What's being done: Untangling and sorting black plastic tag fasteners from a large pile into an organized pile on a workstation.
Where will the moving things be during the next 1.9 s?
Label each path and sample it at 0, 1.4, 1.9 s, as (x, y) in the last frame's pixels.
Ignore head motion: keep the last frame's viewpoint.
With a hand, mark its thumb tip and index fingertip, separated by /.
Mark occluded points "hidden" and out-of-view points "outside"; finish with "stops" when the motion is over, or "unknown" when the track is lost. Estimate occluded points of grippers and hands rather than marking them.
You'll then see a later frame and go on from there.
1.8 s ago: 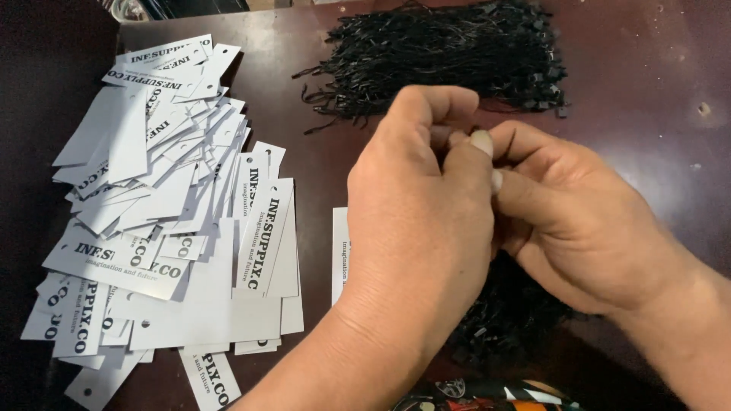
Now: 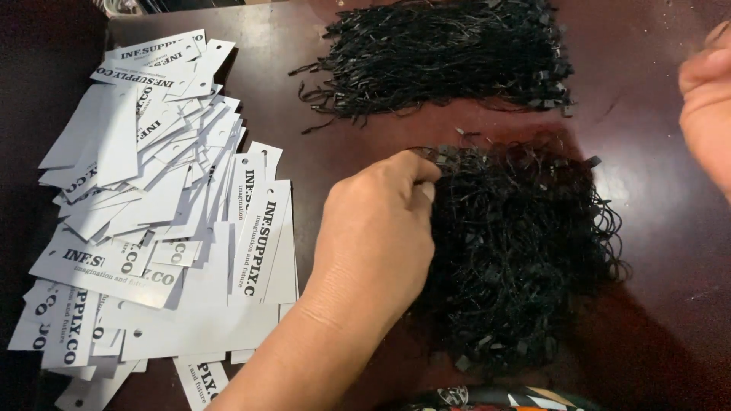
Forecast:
black plastic tag fastener: (718, 34) (465, 57) (464, 50)
left hand: (419, 186)/(435, 183) (339, 65)/(354, 78) (354, 61)/(354, 73)
right hand: outside (579, 43)/(631, 58) (568, 42)/(611, 54)

